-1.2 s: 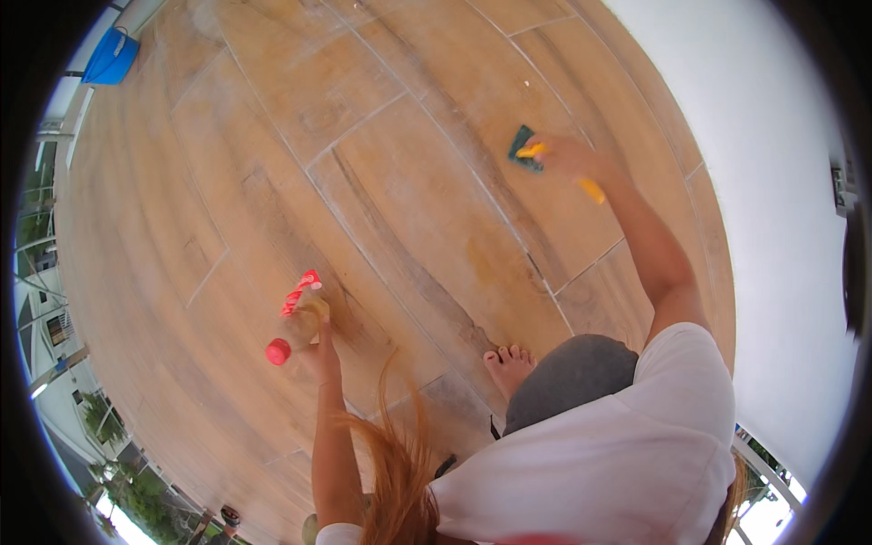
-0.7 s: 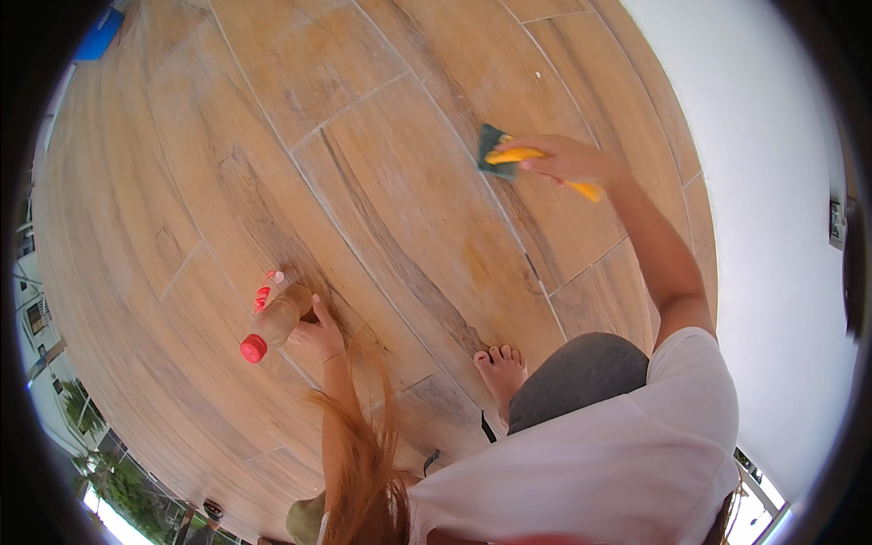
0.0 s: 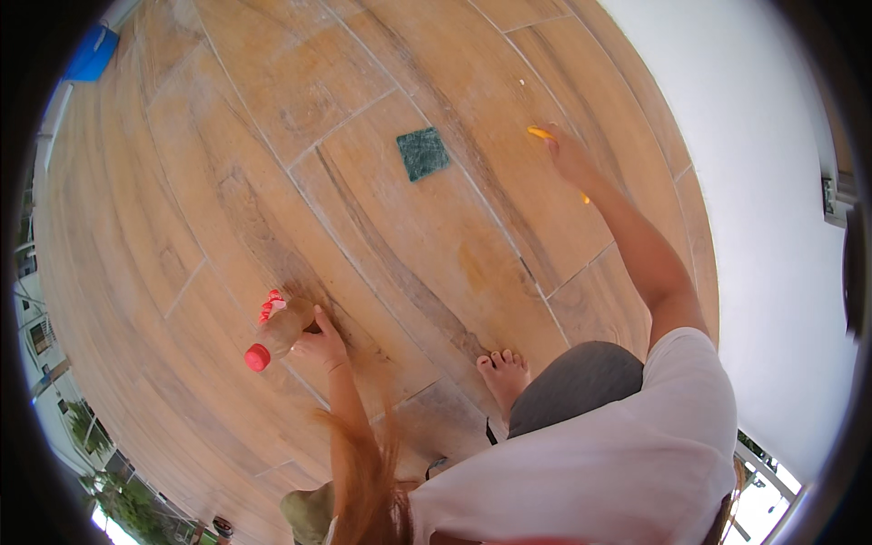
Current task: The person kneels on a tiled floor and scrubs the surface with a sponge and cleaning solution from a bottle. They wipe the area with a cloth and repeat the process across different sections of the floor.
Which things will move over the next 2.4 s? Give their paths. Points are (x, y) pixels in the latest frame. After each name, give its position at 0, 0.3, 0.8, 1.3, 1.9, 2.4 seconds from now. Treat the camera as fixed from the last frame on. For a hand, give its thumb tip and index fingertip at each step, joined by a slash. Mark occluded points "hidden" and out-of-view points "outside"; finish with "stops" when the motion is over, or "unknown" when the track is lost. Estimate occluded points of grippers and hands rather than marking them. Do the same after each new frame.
green scouring pad: (422, 153) (422, 153) (422, 153) (506, 75) (494, 109) (462, 128)
yellow-handled scraper tool: (560, 158) (554, 123) (542, 108) (528, 109) (499, 150) (481, 127)
right hand: (541, 135)/(535, 120) (537, 102)/(532, 94) (528, 89)/(524, 79) (514, 93)/(506, 78) (484, 134)/(478, 123) (451, 122)/(443, 117)

